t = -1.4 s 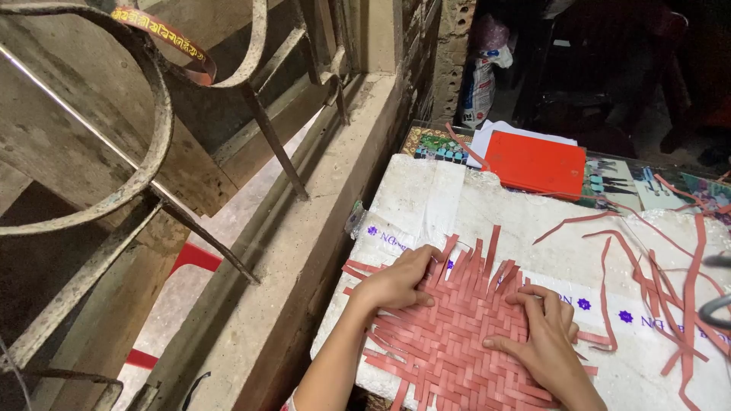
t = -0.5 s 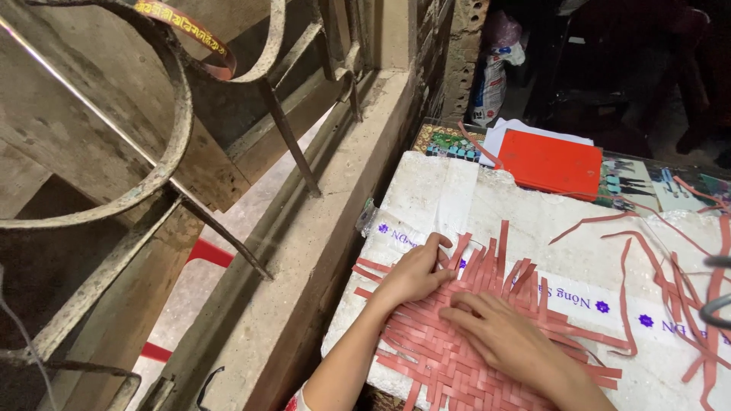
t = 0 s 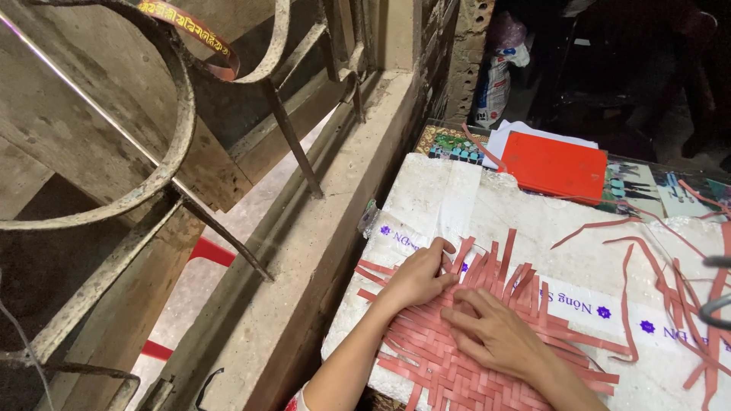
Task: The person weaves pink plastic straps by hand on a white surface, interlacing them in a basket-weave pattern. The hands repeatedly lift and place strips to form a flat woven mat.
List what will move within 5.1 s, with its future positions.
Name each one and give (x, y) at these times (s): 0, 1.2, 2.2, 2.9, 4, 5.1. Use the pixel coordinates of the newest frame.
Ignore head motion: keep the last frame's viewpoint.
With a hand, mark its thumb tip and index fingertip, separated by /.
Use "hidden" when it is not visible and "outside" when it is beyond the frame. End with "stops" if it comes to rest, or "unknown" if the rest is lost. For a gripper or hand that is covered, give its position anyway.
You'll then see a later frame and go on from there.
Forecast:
left hand: (457, 276)/(451, 257) (453, 276)/(451, 261) (455, 275)/(449, 261) (462, 279)/(460, 252) (488, 257)/(480, 258) (483, 259)/(487, 261)
right hand: (454, 331)/(443, 318) (447, 338)/(439, 313) (448, 353)/(435, 344) (447, 356)/(434, 345) (513, 273)/(500, 265) (490, 291)/(486, 274)

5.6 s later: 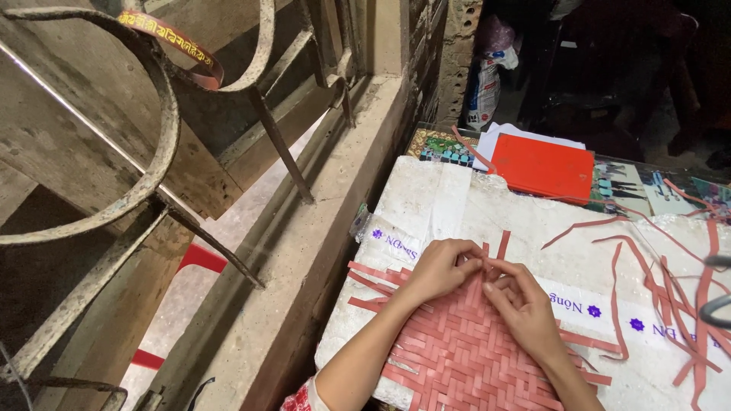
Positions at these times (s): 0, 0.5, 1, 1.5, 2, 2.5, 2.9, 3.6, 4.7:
thin pink plastic strip: (614, 301) (614, 301) (613, 295) (554, 290) (513, 277) (523, 290) (590, 251) (548, 267) (548, 267)
long pink plastic strip: (646, 274) (646, 274) (646, 274) (646, 274) (646, 274) (646, 274) (646, 274) (650, 297) (511, 287)
left hand: (480, 261)/(483, 262) (472, 252)/(474, 261) (476, 249)/(473, 237) (507, 271)/(518, 260) (476, 235)/(485, 227) (485, 244)/(492, 242) (488, 246)/(492, 226) (485, 251)/(489, 228) (507, 298)/(511, 297)
right hand: (487, 287)/(486, 262) (561, 280)/(568, 253) (619, 299)/(620, 309) (563, 311)/(556, 303) (532, 311)/(521, 304) (567, 334)/(550, 331) (610, 281)/(605, 280) (635, 310)/(661, 323) (531, 317)/(521, 304)

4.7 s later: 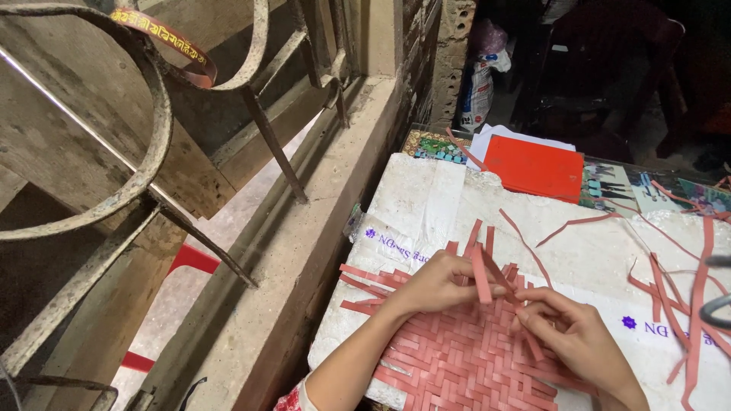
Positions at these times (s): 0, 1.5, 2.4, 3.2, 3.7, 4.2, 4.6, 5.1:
long pink plastic strip: (503, 282) (486, 266) (498, 258) (520, 258) (509, 260) (511, 266) (502, 272) (495, 285)
left hand: (499, 294)/(503, 293) (443, 216)/(445, 215) (444, 214)/(447, 222) (469, 237)/(466, 243) (460, 230)/(460, 231) (454, 230)/(455, 230) (470, 242)/(477, 241) (490, 278)/(493, 287)
right hand: (523, 314)/(513, 301) (525, 307)/(519, 310) (545, 295)/(538, 296) (576, 285)/(569, 284) (561, 289)/(555, 297) (567, 298)/(563, 314) (547, 305)/(534, 293) (523, 314)/(520, 324)

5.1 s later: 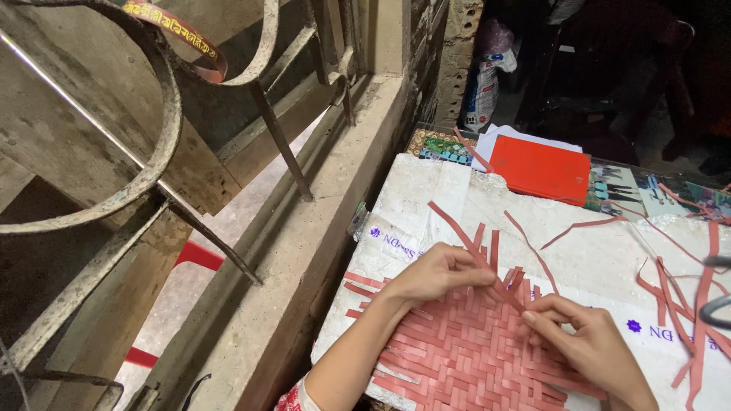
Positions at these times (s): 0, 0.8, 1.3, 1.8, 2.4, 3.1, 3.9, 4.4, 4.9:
long pink plastic strip: (500, 287) (559, 288) (525, 298) (509, 303) (511, 300) (528, 290) (529, 277) (553, 270) (561, 272)
left hand: (494, 279)/(498, 289) (478, 265)/(484, 264) (455, 258)/(456, 255) (465, 274)/(467, 253) (466, 276)/(451, 268) (475, 267)/(475, 268) (491, 281)/(498, 281) (502, 289)/(497, 284) (501, 290)/(495, 286)
right hand: (527, 317)/(524, 326) (571, 313)/(562, 301) (537, 322)/(525, 321) (519, 318)/(513, 324) (519, 316)/(516, 324) (532, 303)/(522, 308) (528, 295)/(525, 303) (547, 290)/(542, 292) (567, 287)/(560, 289)

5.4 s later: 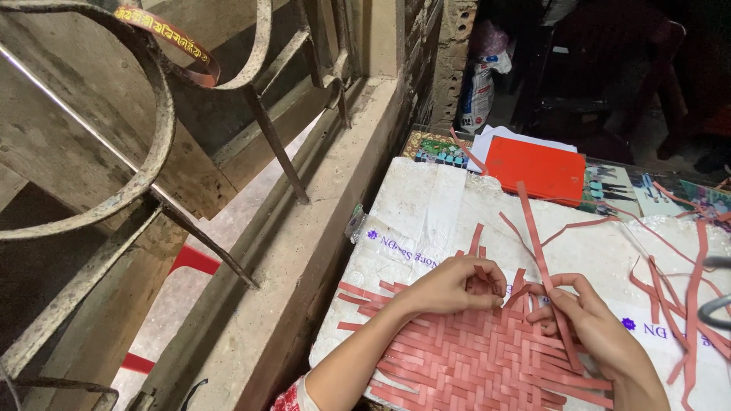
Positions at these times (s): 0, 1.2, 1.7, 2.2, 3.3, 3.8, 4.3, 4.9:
long pink plastic strip: (545, 275) (548, 270) (535, 296) (521, 293) (521, 294) (514, 284) (514, 289) (518, 291)
left hand: (500, 304)/(504, 296) (508, 309)/(502, 297) (504, 309)/(500, 303) (510, 311)/(495, 320) (503, 314)/(510, 297) (498, 301)/(498, 292) (498, 302)/(501, 289) (499, 303)/(507, 291)
right hand: (553, 286)/(545, 289) (552, 286)/(548, 292) (540, 295)/(528, 296) (534, 298)/(521, 298) (541, 293)/(527, 295) (534, 288)/(519, 283) (536, 297)/(529, 298) (535, 298)/(534, 293)

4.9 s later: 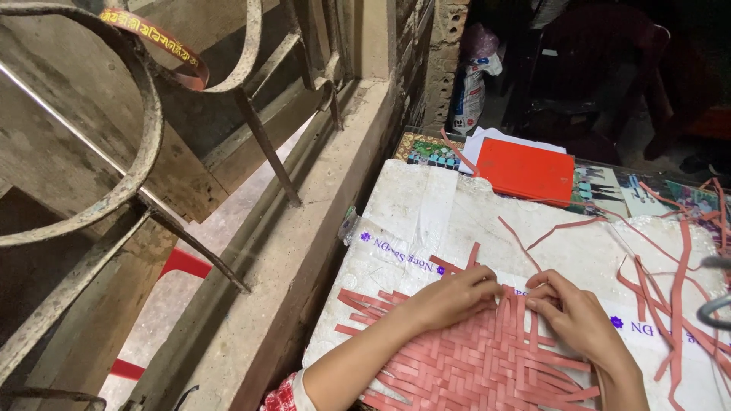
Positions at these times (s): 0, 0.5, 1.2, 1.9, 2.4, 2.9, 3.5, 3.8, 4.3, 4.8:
pink woven strap mat: (468, 360) (468, 356) (466, 345) (465, 342) (463, 347) stops
long pink plastic strip: (512, 292) (511, 294) (502, 284) (493, 279) (491, 286) (489, 292) stops
left hand: (494, 304)/(501, 292) (492, 282)/(489, 252) (473, 307)/(481, 254) (422, 256)/(431, 257) (435, 317)/(418, 276) (433, 317)/(417, 287) (432, 316)/(417, 275) (422, 301)/(432, 272) (432, 311)/(424, 293) (438, 313)/(431, 290)
right hand: (528, 299)/(527, 294) (525, 302)/(527, 304) (535, 296)/(534, 282) (541, 295)/(534, 297) (536, 300)/(530, 306) (532, 299)/(526, 307) (536, 295)/(533, 306) (533, 296)/(526, 306) stops

